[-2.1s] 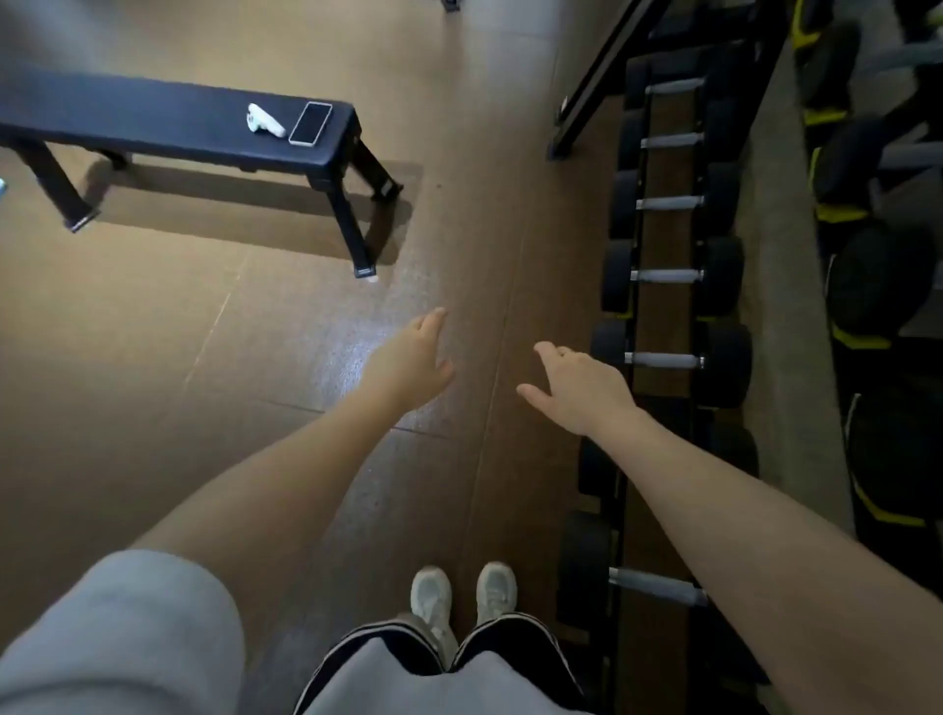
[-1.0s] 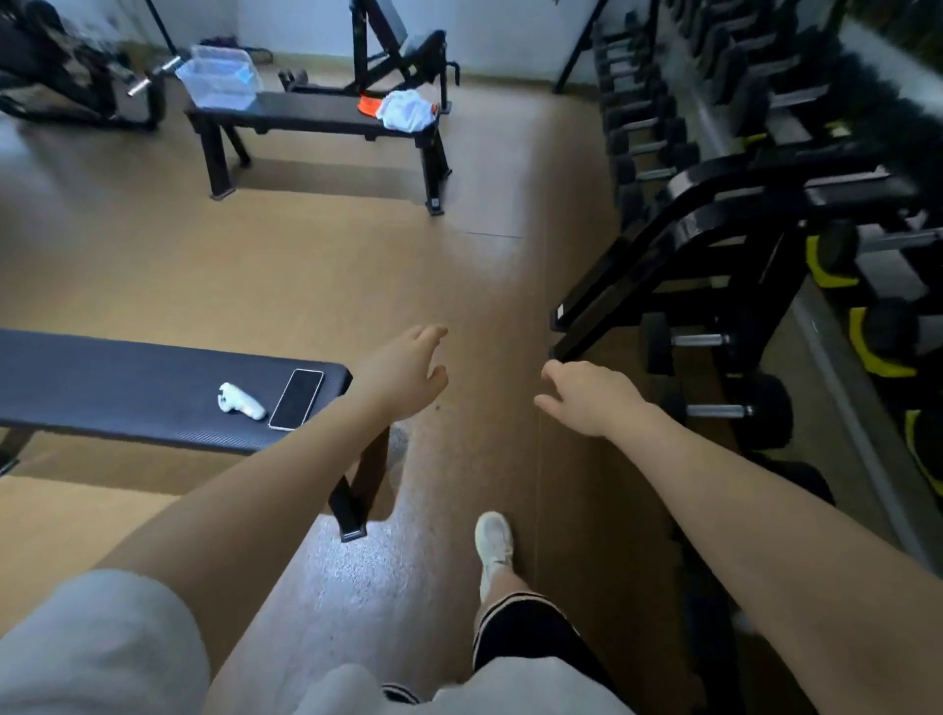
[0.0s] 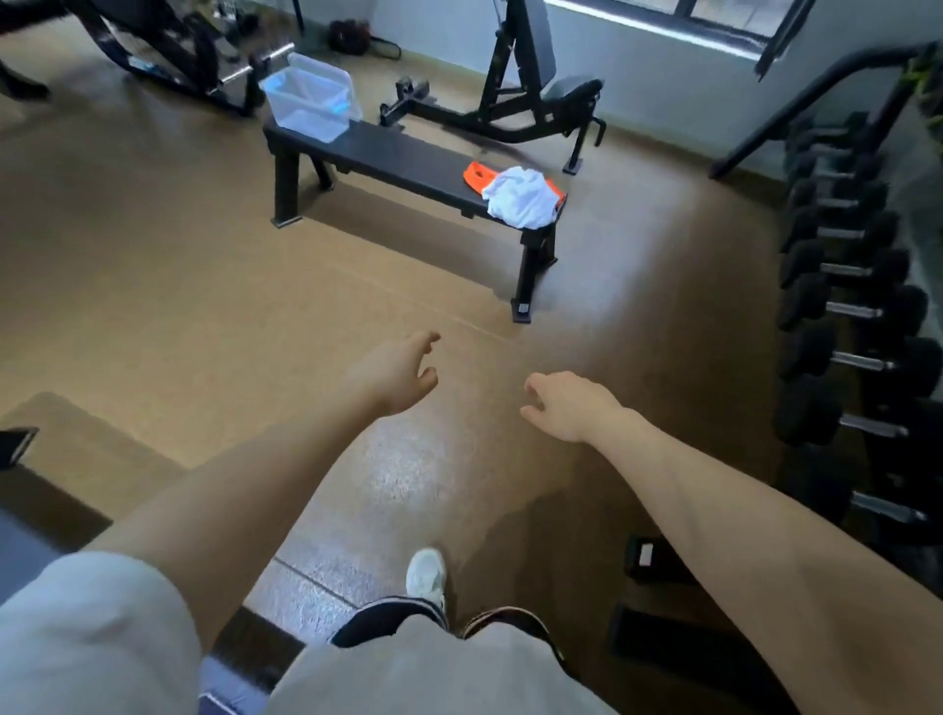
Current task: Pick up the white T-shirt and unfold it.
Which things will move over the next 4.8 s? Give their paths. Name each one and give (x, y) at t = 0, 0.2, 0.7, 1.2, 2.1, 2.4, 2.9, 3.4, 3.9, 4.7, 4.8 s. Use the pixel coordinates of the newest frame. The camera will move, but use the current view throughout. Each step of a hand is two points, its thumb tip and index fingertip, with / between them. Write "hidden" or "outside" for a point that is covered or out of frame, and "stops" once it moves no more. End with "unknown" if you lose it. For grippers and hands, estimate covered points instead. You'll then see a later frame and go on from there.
white sleeveless T-shirt: (522, 198) (522, 198) (522, 198) (522, 198) (509, 199) (505, 207) (516, 129) (524, 37) (520, 22) outside outside
left hand: (432, 373)/(434, 338) (412, 247)/(410, 222) (412, 125)/(410, 114) (433, 69)/(433, 64) (476, 130)/(479, 135) (485, 140)/(485, 146) (521, 62)/(528, 76) outside outside outside outside
right hand: (526, 408)/(532, 398) (490, 262)/(495, 260) (474, 136)/(479, 143) (488, 101)/(492, 112) (501, 148)/(498, 153) (512, 162)/(509, 160) (530, 69)/(526, 77) outside outside outside outside

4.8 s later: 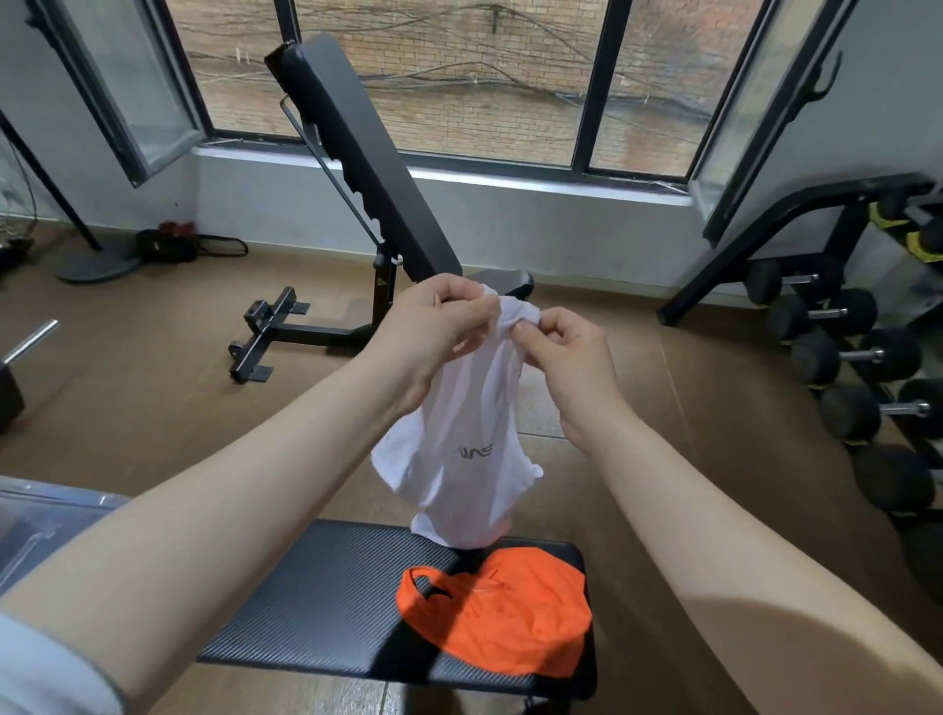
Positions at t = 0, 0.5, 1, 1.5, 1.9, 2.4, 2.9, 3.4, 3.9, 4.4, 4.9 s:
white sleeveless T-shirt: (464, 425) (446, 449) (445, 455) (427, 471) (428, 482) (447, 502) (424, 530) (395, 574) outside outside outside
left hand: (497, 301)/(490, 300) (452, 412)/(449, 406) (391, 479)/(392, 462) (477, 378)/(469, 358) (472, 389)/(470, 396) (398, 449)/(384, 451) (330, 387)/(339, 390) (287, 382)/(304, 371) outside outside (144, 605)/(150, 608)
right hand: (511, 320)/(516, 343) (477, 329)/(485, 293) (516, 326)/(521, 298) (482, 356)/(468, 329) (497, 348)/(495, 354) (614, 315)/(602, 324) (647, 393)/(637, 391) (657, 459)/(653, 425) outside outside (410, 629)/(403, 625)

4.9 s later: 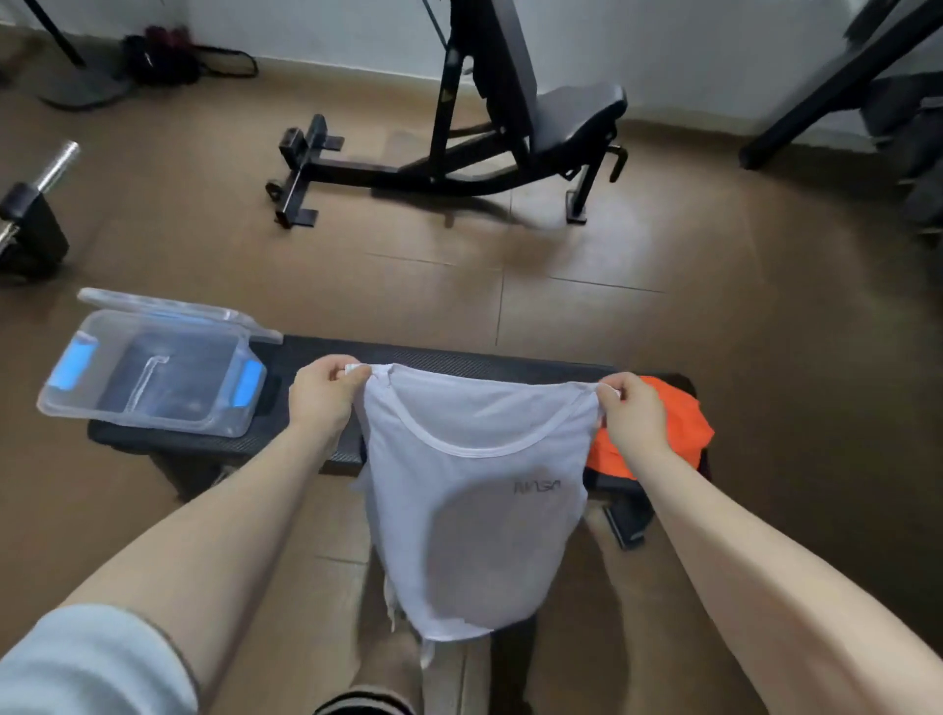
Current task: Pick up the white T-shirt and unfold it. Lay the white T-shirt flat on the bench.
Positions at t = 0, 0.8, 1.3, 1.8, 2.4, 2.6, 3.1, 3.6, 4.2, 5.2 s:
white sleeveless T-shirt: (471, 494) (445, 402) (441, 403) (445, 406) (434, 409) (432, 411) (425, 409) (436, 416) (441, 435) (442, 429)
left hand: (363, 364)/(367, 367) (387, 324)/(384, 318) (414, 403)/(407, 382) (355, 413)/(351, 412) (339, 410)/(340, 415) (333, 410)/(328, 415) (394, 439)/(399, 426) (453, 447)/(437, 407) (464, 449)/(443, 408) (370, 480)/(369, 466)
right hand: (605, 390)/(594, 389) (511, 336)/(514, 334) (441, 414)/(450, 394) (436, 431)/(441, 423) (425, 438)/(430, 422) (428, 438)/(435, 423) (468, 442)/(470, 433) (519, 457)/(520, 453) (550, 450)/(559, 438) (504, 496)/(514, 485)

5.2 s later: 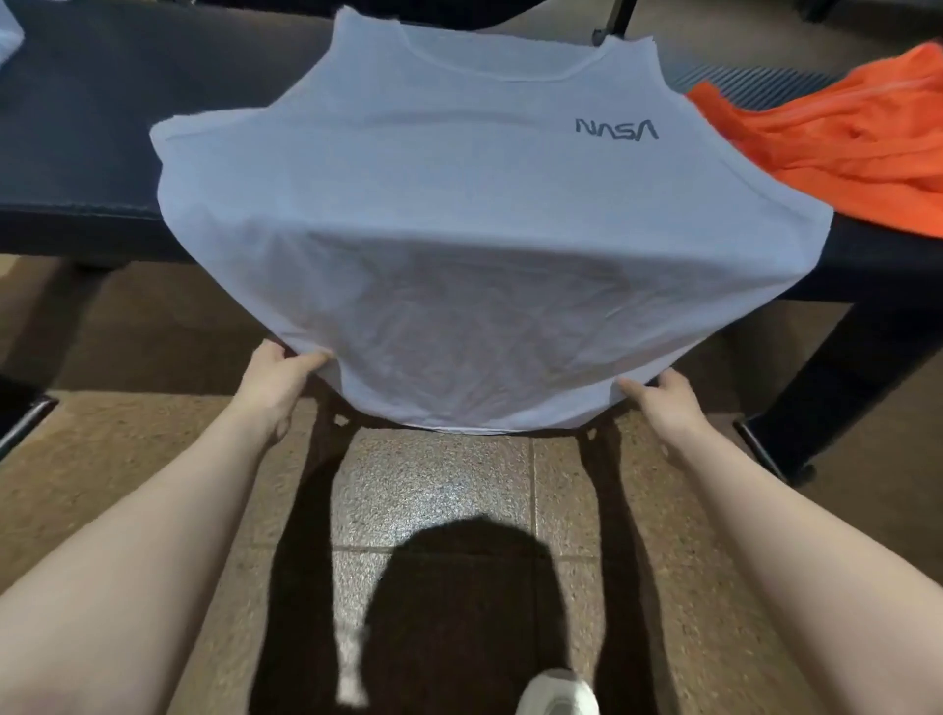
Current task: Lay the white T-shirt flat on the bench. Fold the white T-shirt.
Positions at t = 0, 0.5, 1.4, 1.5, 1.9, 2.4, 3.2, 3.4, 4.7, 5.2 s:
white sleeveless T-shirt: (486, 236) (470, 272) (440, 314) (442, 299) (506, 240) (504, 180) (493, 191) (494, 182) (478, 138) (489, 160)
left hand: (328, 357)/(327, 332) (345, 482)/(348, 474) (127, 338)/(149, 283) (133, 307)/(157, 234) outside/(83, 51) outside outside/(297, 5) outside (163, 236)/(179, 231) (245, 237)/(259, 259)
right hand: (623, 377)/(633, 361) (586, 477)/(583, 483) (752, 333)/(746, 295) (756, 307)/(763, 282) outside (816, 31)/(819, 36) (694, 64)/(689, 71) (702, 29)/(681, 52) (705, 296)/(702, 265) (701, 306)/(715, 290)

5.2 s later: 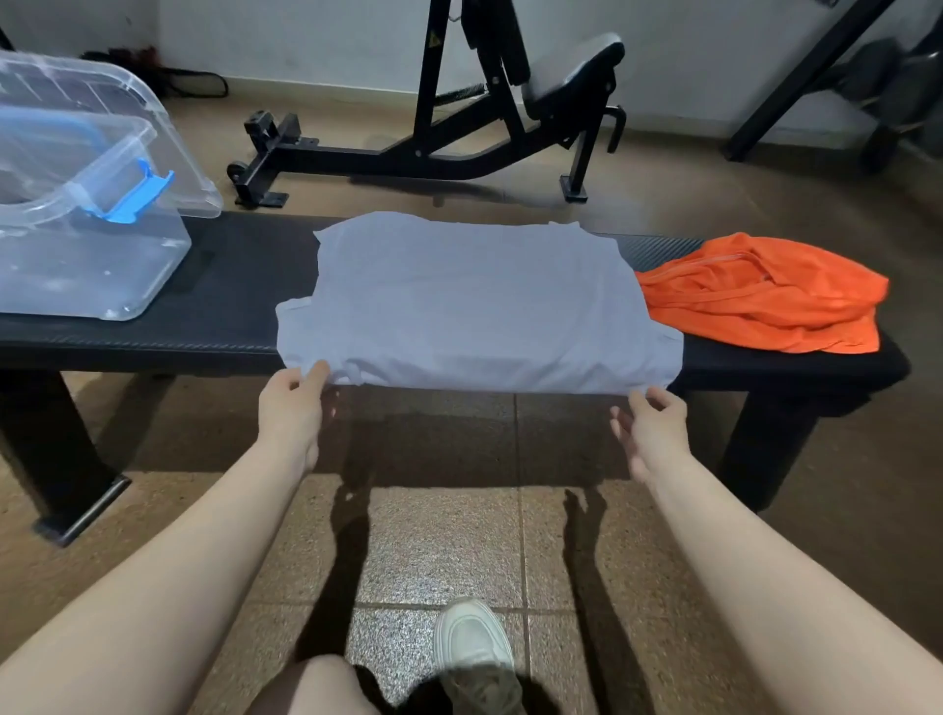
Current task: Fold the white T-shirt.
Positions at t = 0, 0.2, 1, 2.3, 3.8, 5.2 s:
white sleeveless T-shirt: (476, 310) (486, 318) (471, 317) (482, 277) (456, 285) (442, 276)
left hand: (322, 363)/(328, 376) (311, 367)/(316, 369) (320, 373)/(317, 373) (296, 208)/(304, 214) (543, 295)/(530, 261) (501, 265)/(515, 241)
right hand: (627, 395)/(637, 383) (634, 391)/(638, 388) (626, 384)/(626, 386) (642, 234)/(642, 243) (582, 275)/(611, 275) (565, 250)/(579, 237)

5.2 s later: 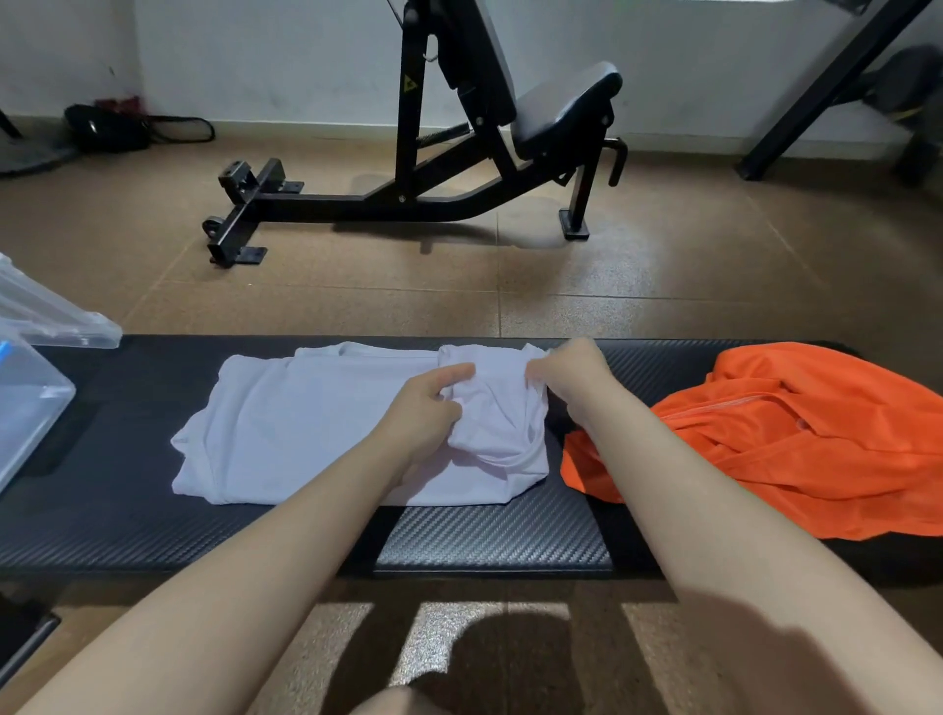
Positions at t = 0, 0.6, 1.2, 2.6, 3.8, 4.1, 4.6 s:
white sleeveless T-shirt: (376, 425) (359, 423) (357, 415) (398, 424) (414, 429) (401, 424) (414, 421)
left hand: (450, 407)/(472, 367) (457, 428)/(432, 368) (460, 461)/(421, 372) (368, 422)/(360, 383) (401, 486)/(351, 391) (389, 460)/(345, 394) (456, 435)/(406, 370)
right hand: (537, 376)/(551, 367) (446, 432)/(466, 360) (458, 483)/(454, 405) (372, 362)/(412, 329) (365, 375)/(374, 343) (423, 353)/(420, 320) (477, 429)/(494, 421)

